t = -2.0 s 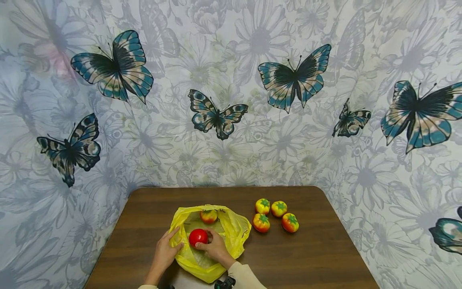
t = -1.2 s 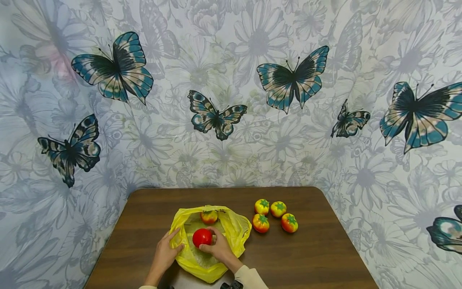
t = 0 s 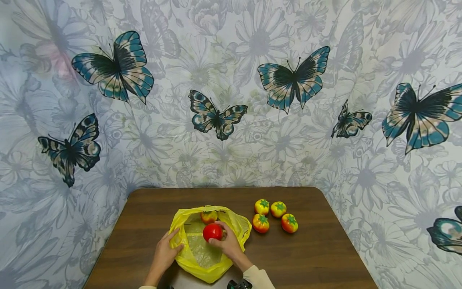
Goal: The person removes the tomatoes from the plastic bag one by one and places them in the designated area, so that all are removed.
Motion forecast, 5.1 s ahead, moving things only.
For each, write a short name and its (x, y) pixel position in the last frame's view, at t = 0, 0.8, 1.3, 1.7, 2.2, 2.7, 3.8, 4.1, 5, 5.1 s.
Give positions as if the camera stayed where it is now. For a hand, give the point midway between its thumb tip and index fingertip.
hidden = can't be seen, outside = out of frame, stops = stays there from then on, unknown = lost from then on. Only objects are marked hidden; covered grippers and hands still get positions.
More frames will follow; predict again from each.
red and yellow tomato: (213, 233) (201, 250) (201, 250) (201, 250) (201, 250) (201, 247) (208, 239) (209, 240) (211, 234) (212, 233)
right hand: (211, 233) (209, 241) (202, 244) (199, 247) (197, 253) (199, 247) (206, 234) (206, 236) (210, 235) (210, 235)

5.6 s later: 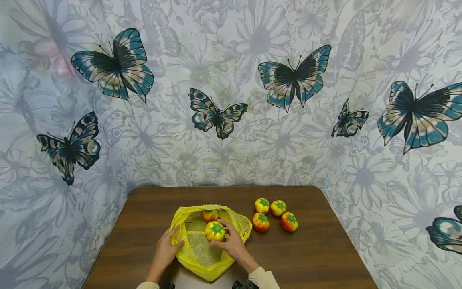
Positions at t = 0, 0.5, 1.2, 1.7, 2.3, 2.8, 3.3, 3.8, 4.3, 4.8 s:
red and yellow tomato: (215, 232) (220, 230) (228, 230) (236, 231) (248, 230) (256, 228) (264, 225) (271, 224) (276, 225) (277, 225)
right hand: (214, 232) (218, 231) (226, 231) (235, 231) (247, 231) (255, 229) (264, 225) (271, 225) (275, 226) (277, 226)

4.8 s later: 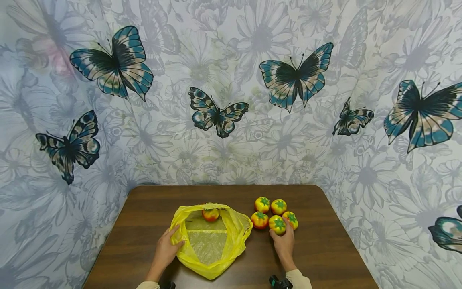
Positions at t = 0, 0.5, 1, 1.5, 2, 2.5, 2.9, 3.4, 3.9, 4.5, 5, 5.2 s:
right hand: (277, 225) (277, 225) (277, 227) (278, 221) (274, 212) (267, 210) (256, 213) (242, 222) (231, 226) (221, 227) (215, 226) (213, 224)

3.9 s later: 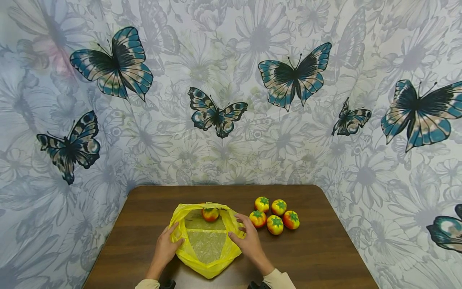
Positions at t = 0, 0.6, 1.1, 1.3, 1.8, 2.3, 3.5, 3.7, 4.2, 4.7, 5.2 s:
right hand: (231, 226) (220, 226) (215, 225) (212, 224) (208, 221) (207, 216) stops

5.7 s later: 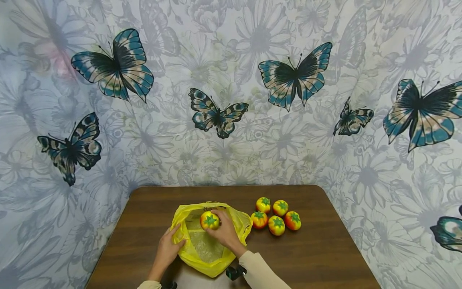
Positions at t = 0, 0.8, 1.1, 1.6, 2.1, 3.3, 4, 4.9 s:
red and yellow tomato: (210, 222) (212, 223) (215, 223) (222, 222) (233, 222) (256, 227) (269, 235) (278, 237)
right hand: (207, 222) (208, 223) (212, 223) (219, 223) (231, 222) (254, 228) (268, 235) (277, 237)

